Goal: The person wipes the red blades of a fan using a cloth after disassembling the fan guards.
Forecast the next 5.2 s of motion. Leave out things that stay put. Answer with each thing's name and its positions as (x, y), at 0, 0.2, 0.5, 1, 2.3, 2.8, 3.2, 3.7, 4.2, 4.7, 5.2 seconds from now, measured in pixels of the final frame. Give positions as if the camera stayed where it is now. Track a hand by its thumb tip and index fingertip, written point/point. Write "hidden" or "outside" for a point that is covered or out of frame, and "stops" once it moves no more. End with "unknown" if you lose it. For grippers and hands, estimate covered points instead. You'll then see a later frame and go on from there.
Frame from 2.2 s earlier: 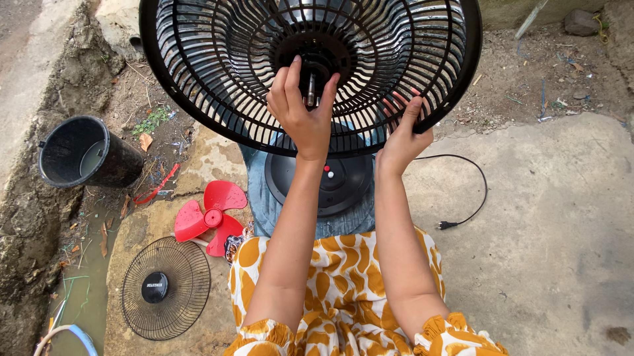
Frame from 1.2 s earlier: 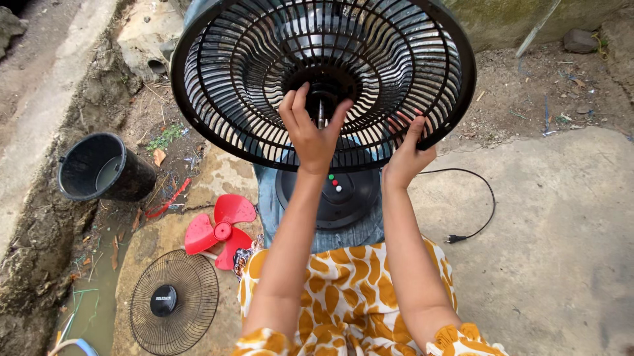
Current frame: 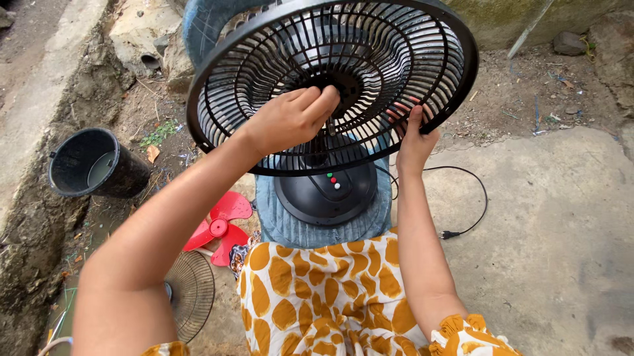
black table fan with rear guard: (330, 104) (329, 110) (324, 111) (316, 114) (329, 111) (328, 111) (330, 116) stops
black plastic lock nut: (323, 97) (327, 103) (324, 104) (316, 113) (334, 113) (326, 117) (330, 117) stops
left hand: (321, 113)/(332, 95) (324, 121)/(330, 102) (321, 121)/(328, 102) (289, 145)/(290, 131) (332, 125)/(312, 107) (349, 107)/(309, 106) (351, 111)/(317, 104) (354, 112)/(323, 100) (348, 118)/(327, 104) (346, 116)/(322, 99) (317, 158)/(317, 151)
right hand: (418, 107)/(409, 103) (418, 105)/(410, 100) (429, 147)/(440, 144) (295, 124)/(325, 98) (346, 117)/(350, 106) (493, 121)/(497, 112) (408, 89)/(403, 84) (395, 91)/(394, 83) (393, 92)/(396, 83) (390, 89)/(395, 78) (398, 168)/(397, 147)

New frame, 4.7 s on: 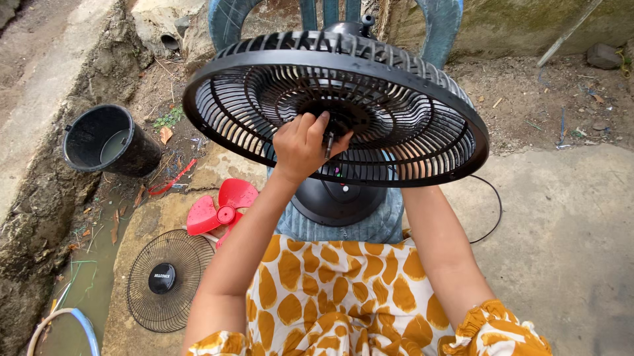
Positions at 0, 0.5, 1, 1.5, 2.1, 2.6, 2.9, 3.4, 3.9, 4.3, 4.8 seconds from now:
black table fan with rear guard: (335, 125) (337, 126) (341, 124) (366, 122) (344, 125) (338, 158) (338, 165) (336, 176) (338, 155) (344, 146) (342, 126)
black plastic lock nut: (333, 127) (335, 125) (335, 125) (358, 132) (352, 120) (349, 123) (347, 124) (348, 128) (338, 129) stops
left hand: (349, 131)/(325, 112) (317, 167)/(317, 159) (323, 162)/(323, 150) (342, 154)/(339, 150) (137, 187)/(166, 180) (326, 74)/(297, 45) (320, 82)/(292, 56) (330, 81)/(302, 56) (269, 81)/(267, 44) (257, 65)/(253, 32) (334, 152)/(338, 156)
right hand: (399, 102)/(405, 90) (399, 182)/(400, 159) (354, 233)/(353, 226) (338, 159)/(370, 135) (335, 117)/(364, 118) (342, 112)/(342, 129) (346, 108)/(337, 118) (353, 108)/(343, 117) (356, 113)/(360, 126) (380, 106)/(370, 124) (449, 76)/(437, 77)

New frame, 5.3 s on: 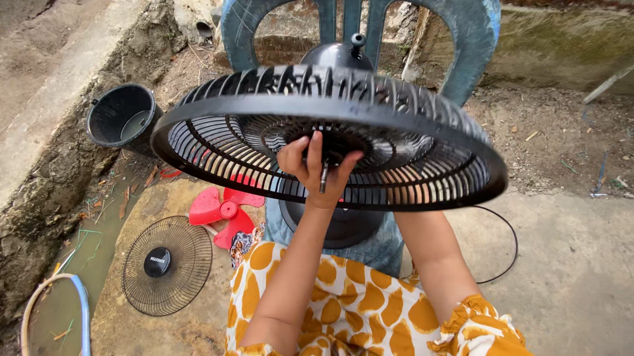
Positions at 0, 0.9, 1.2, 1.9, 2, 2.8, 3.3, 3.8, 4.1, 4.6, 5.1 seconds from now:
black table fan with rear guard: (329, 146) (329, 155) (274, 196) stops
red three-blade fan propeller: (229, 210) (229, 210) (229, 210) (229, 210) (229, 210) (201, 202) (202, 212) (133, 203) (92, 188) (65, 220) (154, 237)
patterned cloth: (244, 243) (244, 243) (244, 243) (262, 230) (256, 228) (261, 245) (265, 250) (230, 245) (208, 244) (211, 253) (167, 269)
left hand: (360, 154)/(320, 141) (357, 153)/(320, 132) (340, 185)/(314, 161) (263, 236)/(256, 237) (246, 227)/(244, 229) (242, 245)/(221, 243) (245, 251)/(236, 244) (209, 233)/(206, 226) (192, 220)/(193, 208) (179, 238)/(176, 226) (115, 250)/(129, 248)
right hand: (401, 111)/(393, 111) (389, 143)/(393, 137) (374, 193)/(382, 184) (246, 206)/(253, 198) (252, 217)/(257, 209) (248, 228)/(253, 221) (249, 232)/(254, 224) (271, 172)/(275, 172) (225, 179)/(225, 167) (173, 185)/(176, 179) (231, 206)/(233, 213)

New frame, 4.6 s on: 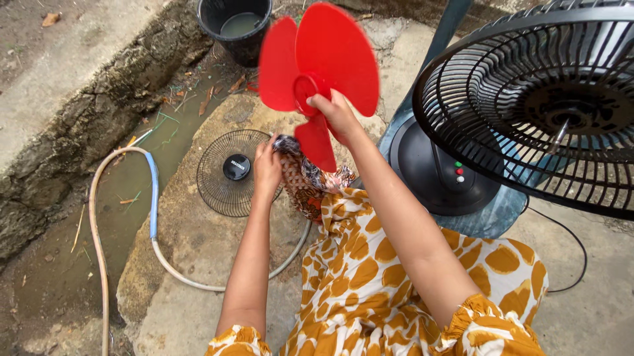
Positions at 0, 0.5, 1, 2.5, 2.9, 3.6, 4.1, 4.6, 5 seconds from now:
red three-blade fan propeller: (311, 93) (331, 139) (334, 152) (326, 154) (331, 144) (339, 134) (340, 128) (348, 135) (353, 128)
patterned cloth: (302, 176) (271, 176) (293, 146) (289, 161) (294, 135) (319, 148) (316, 151) (310, 157) (309, 166)
left hand: (276, 151)/(273, 139) (231, 142)/(243, 144) (311, 132)/(313, 134) (305, 140)/(301, 118) (291, 161)/(289, 163) (340, 154)/(337, 143) (353, 154)/(346, 154) (346, 160)/(342, 150) (347, 175)/(342, 167)
right hand: (312, 98)/(306, 94) (335, 138)/(329, 146) (346, 156)/(328, 146) (333, 152)/(328, 153) (338, 145)/(326, 145) (354, 132)/(335, 139) (362, 127)/(336, 134) (364, 126)/(334, 127) (378, 118)/(346, 119)

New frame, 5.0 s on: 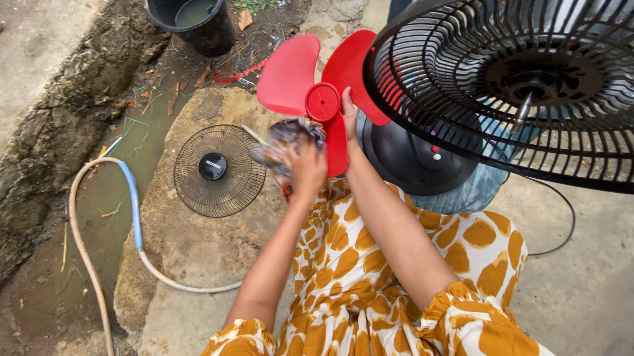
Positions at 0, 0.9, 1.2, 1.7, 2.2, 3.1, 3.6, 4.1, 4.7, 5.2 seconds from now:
red three-blade fan propeller: (323, 102) (313, 114) (303, 132) (283, 103) (303, 126) (302, 138) (302, 129) (310, 124) (301, 119) (298, 128)
patterned cloth: (285, 148) (267, 159) (267, 164) (294, 172) (239, 157) (269, 164) (251, 137) (288, 175) (295, 173) (283, 156)
left hand: (326, 154)/(321, 146) (224, 117)/(245, 126) (274, 111)/(266, 117) (252, 126)/(262, 142) (202, 128)/(212, 121) (265, 95)/(242, 94) (278, 106)/(277, 89) (277, 153)/(278, 143) (296, 138)/(298, 121) (274, 135)/(269, 120)
right hand: (351, 89)/(319, 95) (330, 94)/(307, 104) (314, 108)/(303, 125) (302, 145)/(296, 105) (303, 127)/(296, 133) (310, 140)/(300, 139) (309, 133)/(298, 136) (313, 125)/(305, 126) (316, 116)/(296, 121) (320, 107)/(293, 114)

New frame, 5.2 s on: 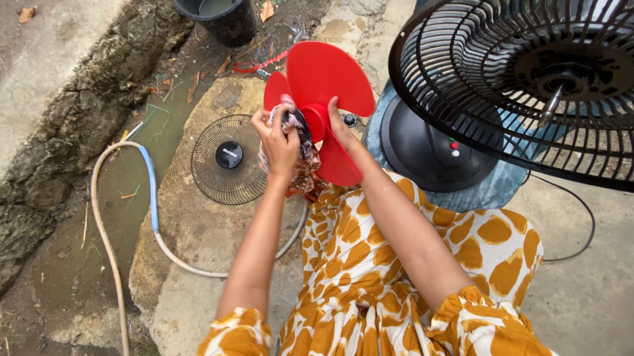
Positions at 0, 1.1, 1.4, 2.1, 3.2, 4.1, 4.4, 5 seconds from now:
red three-blade fan propeller: (315, 122) (317, 116) (307, 115) (294, 77) (332, 99) (350, 95) (351, 94) (321, 110)
patterned cloth: (299, 148) (289, 149) (276, 155) (307, 174) (314, 144) (331, 133) (334, 141) (265, 148)
left hand: (291, 127)/(288, 112) (284, 116)/(276, 93) (243, 127)/(256, 120) (258, 126)/(266, 120) (312, 123)/(304, 115) (346, 141)/(337, 131) (351, 153)/(342, 142) (230, 104)/(238, 107)
right hand: (338, 100)/(310, 107) (341, 94)/(313, 113) (311, 130)/(315, 99) (327, 112)/(306, 112) (347, 96)/(319, 95) (368, 88)/(328, 90) (372, 90)/(334, 94) (333, 97)/(313, 112)

